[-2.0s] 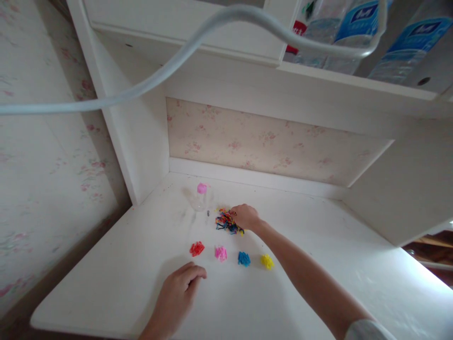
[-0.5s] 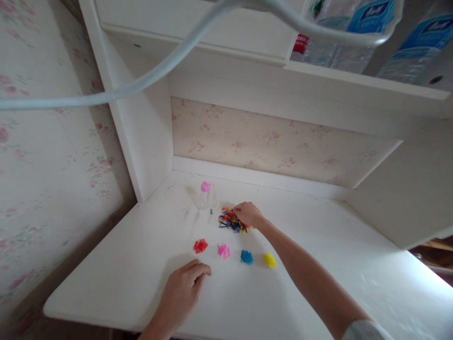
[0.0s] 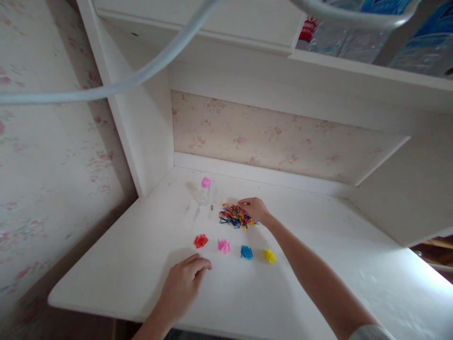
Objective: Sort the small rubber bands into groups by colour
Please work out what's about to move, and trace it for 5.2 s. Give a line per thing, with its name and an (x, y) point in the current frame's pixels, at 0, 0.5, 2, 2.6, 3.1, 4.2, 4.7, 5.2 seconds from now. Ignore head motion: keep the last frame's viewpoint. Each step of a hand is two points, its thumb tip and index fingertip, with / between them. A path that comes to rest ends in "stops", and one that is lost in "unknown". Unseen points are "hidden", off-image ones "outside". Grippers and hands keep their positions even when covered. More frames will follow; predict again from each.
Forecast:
yellow rubber band: hidden hidden hidden (249, 227) (244, 223) (276, 249) hidden hidden
left hand: (203, 266)/(212, 271) (203, 267)/(212, 272) (223, 250)/(229, 252) (249, 230)/(244, 231) (245, 224)/(240, 228) (277, 249)/(275, 253) (267, 240)/(264, 245) (226, 272)/(214, 287)
right hand: (241, 205)/(239, 204) (237, 207)/(232, 207) (280, 284)/(273, 282) (284, 289)/(274, 286) (286, 289)/(275, 286) (286, 289)/(275, 287) (286, 289)/(275, 287) (277, 265)/(269, 266)

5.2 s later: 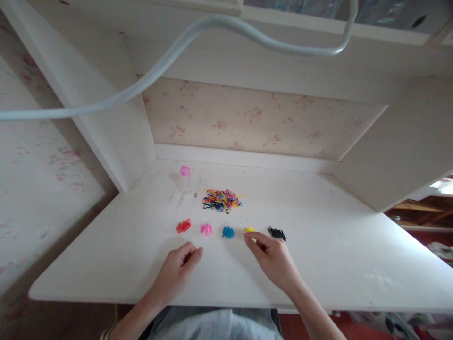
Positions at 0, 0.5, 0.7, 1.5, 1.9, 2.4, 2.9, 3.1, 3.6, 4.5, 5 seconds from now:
blue rubber band: hidden hidden (218, 211) (223, 211) (230, 228) (228, 233) hidden hidden hidden hidden hidden
blue rubber band: hidden hidden hidden hidden hidden hidden hidden hidden (204, 206) (217, 206) (228, 231)
left hand: (201, 251)/(190, 266) (199, 251)/(189, 267) (198, 251)/(188, 266) (199, 252)/(188, 266) (200, 253)/(189, 267) (201, 253)/(191, 268) (202, 243)/(196, 257) (202, 221)/(200, 225) (202, 207)/(202, 208) (216, 208)/(215, 210) (225, 234)/(225, 239)
right hand: (248, 239)/(243, 242) (221, 217)/(222, 218) (217, 214)/(220, 215) (224, 212)/(225, 216) (233, 227)/(232, 234) (233, 235)/(231, 240) (247, 251)/(243, 255) (249, 253)/(245, 257) stops

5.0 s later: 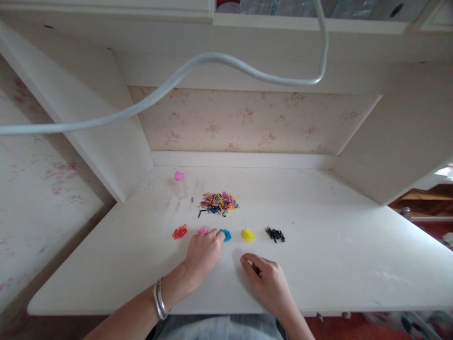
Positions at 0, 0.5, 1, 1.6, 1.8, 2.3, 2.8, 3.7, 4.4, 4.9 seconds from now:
yellow rubber band: hidden hidden (235, 196) (240, 197) (242, 201) (254, 234) (251, 235) hidden hidden hidden
left hand: (220, 238)/(221, 242) (207, 251)/(209, 253) (193, 258)/(196, 262) (192, 258)/(196, 264) (192, 259)/(195, 264) (193, 260)/(197, 265) (196, 261)/(198, 265) (210, 244)/(211, 249) (228, 212)/(226, 215) (228, 213)/(226, 215)
right hand: (246, 259)/(241, 263) (244, 260)/(240, 264) (245, 215)/(243, 216) (244, 198)/(243, 198) (245, 201)/(245, 203) (260, 236)/(256, 238) (257, 238)/(253, 239) (260, 250)/(257, 250) stops

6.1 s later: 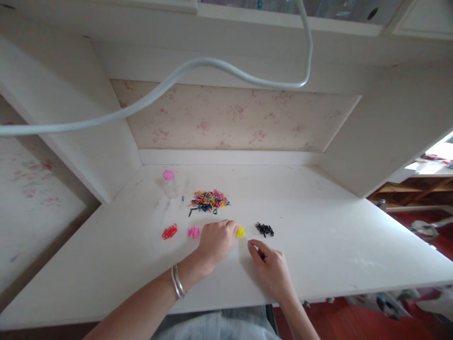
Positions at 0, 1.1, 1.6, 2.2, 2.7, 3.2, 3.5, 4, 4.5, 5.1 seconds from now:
blue rubber band: hidden hidden (214, 211) (221, 211) (214, 231) hidden hidden hidden hidden hidden
black rubber band: (190, 212) (190, 212) (190, 212) (190, 212) (190, 212) (190, 212) (190, 212) (190, 212) (189, 212) (259, 225)
left hand: (236, 228)/(236, 229) (176, 254)/(162, 273) (175, 255)/(160, 273) (176, 256)/(161, 272) (177, 256)/(163, 273) (177, 256)/(163, 273) (179, 254)/(166, 272) (188, 221)/(186, 221) (186, 214)/(187, 216) (254, 223)/(254, 227)
right hand: (252, 244)/(248, 246) (236, 226)/(235, 226) (217, 213)/(216, 214) (223, 212)/(221, 212) (218, 234)/(214, 234) (222, 237)/(218, 236) (233, 247)/(229, 248) (236, 252)/(231, 252) stops

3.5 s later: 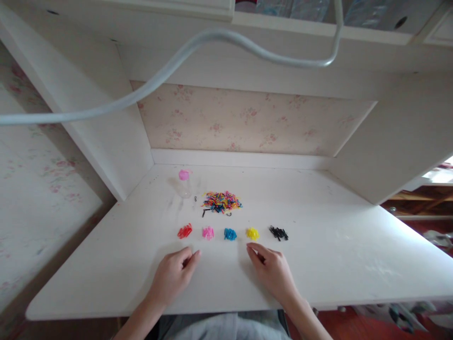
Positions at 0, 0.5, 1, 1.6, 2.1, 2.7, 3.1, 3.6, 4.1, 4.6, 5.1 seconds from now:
black rubber band: (204, 213) (204, 213) (204, 213) (275, 229) hidden hidden hidden hidden hidden hidden hidden
black rubber band: (229, 214) (229, 214) (229, 214) (229, 214) (229, 214) (229, 214) (229, 215) (240, 212) (279, 230) hidden hidden
left hand: (199, 254)/(186, 271) (205, 221)/(202, 221) (203, 214)/(203, 217) (271, 227)/(270, 231) (271, 217)/(271, 219) (198, 257)/(198, 260) (198, 256)/(198, 261) (198, 257)/(200, 262) (201, 259)/(201, 264) (201, 237)/(201, 240) (206, 210)/(207, 210)
right hand: (252, 250)/(246, 250) (255, 254)/(248, 254) (257, 255)/(248, 256) (257, 256)/(248, 257) (257, 257)/(248, 258) (244, 231)/(239, 232) (234, 215)/(230, 215) (243, 214)/(242, 217) (283, 232)/(279, 233) (293, 240)/(290, 241) (293, 246)/(288, 246)

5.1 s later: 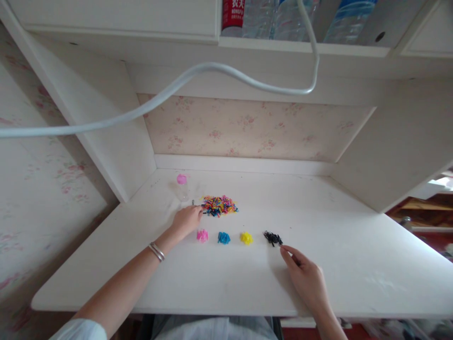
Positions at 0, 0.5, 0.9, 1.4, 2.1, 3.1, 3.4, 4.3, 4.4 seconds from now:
black rubber band: (203, 212) (230, 223) (269, 235) hidden hidden hidden hidden hidden hidden
black and yellow rubber bands: hidden hidden hidden hidden hidden (240, 214) (255, 222) (273, 238) (273, 238)
left hand: (201, 213)/(203, 213) (227, 222)/(229, 225) (264, 234)/(268, 237) (227, 228)/(231, 229) (182, 256)/(183, 260) (182, 257)/(184, 263) (183, 258)/(185, 263) (190, 218)/(190, 220) (192, 211)/(191, 213)
right hand: (284, 250)/(281, 251) (283, 249)/(280, 250) (284, 251)/(280, 251) (281, 252)/(278, 253) (243, 218)/(241, 220) (243, 214)/(243, 219) (258, 222)/(256, 224) (276, 254)/(275, 253) (276, 254)/(275, 254)

